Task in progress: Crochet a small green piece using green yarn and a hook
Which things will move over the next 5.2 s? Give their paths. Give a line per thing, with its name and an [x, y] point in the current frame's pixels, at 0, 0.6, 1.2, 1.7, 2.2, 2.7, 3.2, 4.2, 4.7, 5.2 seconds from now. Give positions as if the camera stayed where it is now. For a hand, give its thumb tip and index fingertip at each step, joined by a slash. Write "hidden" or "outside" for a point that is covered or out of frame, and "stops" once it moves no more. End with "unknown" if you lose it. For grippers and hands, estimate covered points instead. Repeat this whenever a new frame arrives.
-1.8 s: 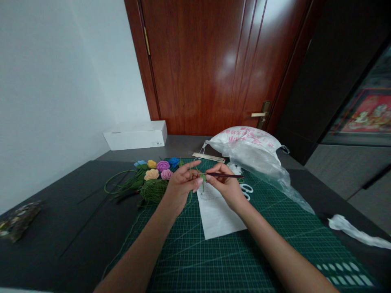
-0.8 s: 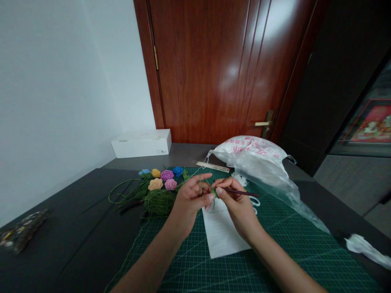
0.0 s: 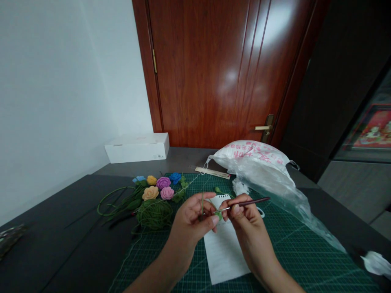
dark-handled crochet hook: [244, 203] [257, 216] [236, 261] [238, 202] [249, 245] [241, 203] [248, 201] [247, 202] [250, 202] [252, 243]
left hand: [222, 217]/[216, 198] [220, 217]/[214, 198] [218, 212]/[210, 191] [221, 216]/[216, 190] [221, 219]/[217, 193] [222, 223]/[221, 197] [221, 216]/[218, 197] [223, 218]/[221, 198] [222, 216]/[220, 199] [221, 216]/[218, 201]
right hand: [234, 205]/[230, 208] [235, 215]/[231, 215] [221, 223]/[216, 231] [231, 198]/[231, 213] [225, 221]/[222, 226] [238, 201]/[234, 213] [239, 202]/[235, 205] [239, 202]/[235, 206] [242, 203]/[238, 205] [229, 225]/[222, 228]

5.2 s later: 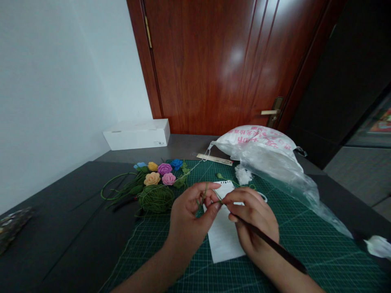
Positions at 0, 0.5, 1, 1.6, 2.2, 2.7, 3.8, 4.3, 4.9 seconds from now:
dark-handled crochet hook: [257, 231] [239, 249] [245, 188] [256, 207] [251, 192] [269, 197] [260, 191] [249, 248] [252, 194]
small green crochet piece: [220, 202] [217, 198] [221, 202] [224, 206] [223, 205] [222, 202] [221, 203] [221, 200] [222, 211]
left hand: [223, 203]/[220, 188] [219, 197]/[211, 177] [222, 204]/[218, 180] [224, 207]/[221, 182] [226, 208]/[226, 189] [224, 204]/[223, 189] [223, 203]/[222, 187] [225, 204]/[219, 178] [222, 211]/[224, 186]
right hand: [232, 212]/[225, 215] [219, 213]/[213, 218] [239, 184]/[235, 199] [236, 204]/[235, 206] [237, 193]/[233, 194] [247, 197]/[240, 198] [246, 190]/[240, 199] [225, 206]/[226, 210] [248, 191]/[243, 207]

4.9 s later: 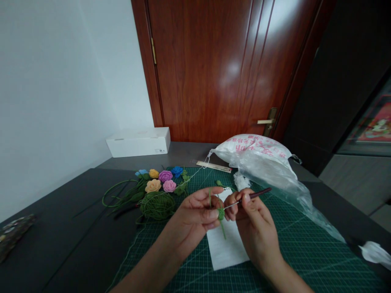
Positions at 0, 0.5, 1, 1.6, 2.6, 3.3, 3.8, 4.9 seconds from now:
dark-handled crochet hook: [248, 198] [262, 204] [261, 205] [250, 205] [249, 200] [267, 213] [254, 238] [244, 202]
small green crochet piece: [221, 214] [221, 213] [223, 212] [222, 210] [222, 211] [221, 207] [217, 200] [222, 207]
left hand: [222, 214]/[223, 191] [221, 214]/[224, 191] [225, 213]/[219, 183] [224, 214]/[221, 184] [226, 213]/[222, 189] [225, 209]/[221, 193] [218, 201]/[210, 184] [225, 209]/[223, 189]
right hand: [245, 195]/[241, 210] [248, 204]/[244, 205] [244, 200]/[242, 210] [241, 205]/[239, 204] [232, 204]/[234, 203] [236, 210]/[235, 210] [225, 214]/[227, 218] [230, 196]/[234, 208]

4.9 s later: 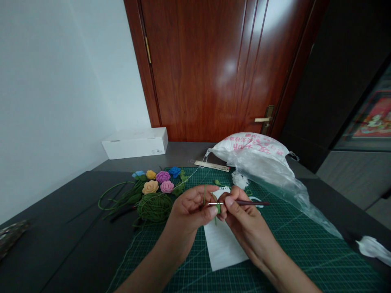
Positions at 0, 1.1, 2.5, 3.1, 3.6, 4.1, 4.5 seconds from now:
dark-handled crochet hook: [241, 203] [247, 198] [239, 256] [239, 200] [252, 212] [242, 197] [248, 192]
small green crochet piece: [218, 208] [220, 212] [218, 205] [218, 208] [221, 217] [218, 212] [219, 208]
left hand: [221, 210]/[219, 190] [223, 215]/[223, 195] [218, 207]/[213, 189] [221, 209]/[221, 194] [221, 221]/[203, 211] [222, 215]/[200, 212] [221, 212]/[205, 211]
right hand: [227, 197]/[231, 208] [232, 201]/[231, 202] [221, 220]/[213, 227] [227, 195]/[229, 206] [234, 212]/[232, 214] [233, 199]/[228, 206] [240, 195]/[232, 197]

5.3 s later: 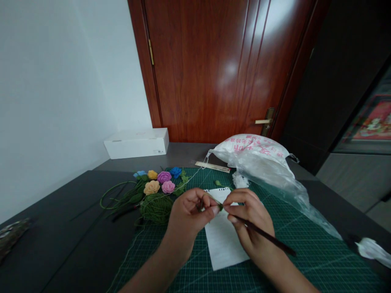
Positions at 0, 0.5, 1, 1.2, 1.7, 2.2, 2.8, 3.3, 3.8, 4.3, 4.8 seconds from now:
dark-handled crochet hook: [256, 229] [238, 255] [238, 193] [248, 207] [249, 198] [254, 198] [251, 211] [241, 199] [241, 196] [250, 186] [239, 128]
small green crochet piece: [220, 206] [218, 206] [222, 211] [220, 208] [219, 215] [218, 215] [219, 215] [219, 214] [223, 209] [241, 196] [229, 135]
loose ball of green yarn: [157, 209] [157, 209] [157, 209] [157, 209] [157, 209] [157, 209] [157, 209] [157, 209] [157, 209] [157, 209] [172, 192]
left hand: [222, 209]/[209, 209] [219, 208]/[206, 206] [225, 213]/[210, 209] [224, 210]/[207, 208] [221, 217]/[206, 211] [219, 217]/[203, 211] [222, 218]/[203, 210] [222, 216]/[203, 213] [224, 212]/[205, 210] [196, 178]/[187, 188] [176, 79]/[183, 82]
right hand: [227, 214]/[223, 216] [221, 218]/[214, 224] [234, 190]/[232, 207] [224, 205]/[230, 208] [245, 198]/[237, 204] [245, 200]/[238, 204] [237, 209]/[235, 209] [236, 194]/[234, 208] [232, 198]/[226, 202] [247, 183]/[241, 187] [237, 121]/[233, 130]

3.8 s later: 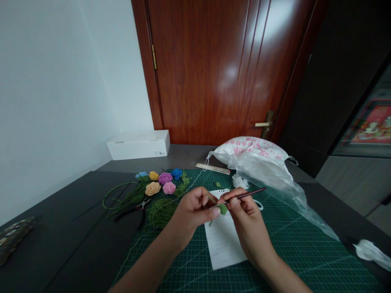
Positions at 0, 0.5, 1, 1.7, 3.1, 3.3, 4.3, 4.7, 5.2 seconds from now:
dark-handled crochet hook: [240, 196] [249, 186] [238, 131] [243, 130] [265, 124] [274, 122] [281, 152] [254, 170] [254, 131]
small green crochet piece: [222, 208] [240, 196] [228, 138] [232, 142] [226, 140] [226, 139] [228, 136] [228, 138] [230, 139]
loose ball of green yarn: [162, 214] [162, 214] [176, 188] [200, 175] stops
left hand: [224, 210]/[206, 209] [197, 178]/[188, 188] [179, 85]/[185, 87] [196, 118]/[200, 133] [228, 138]/[217, 122] [229, 138]/[217, 122] [232, 133]/[214, 117] [229, 135]/[212, 111] [234, 139]/[222, 112]
right hand: [232, 197]/[226, 201] [245, 183]/[240, 187] [236, 124]/[232, 133] [240, 127]/[234, 135] [256, 123]/[251, 129] [259, 123]/[254, 130] [243, 142]/[245, 141] [231, 149]/[227, 144] [244, 123]/[243, 138]

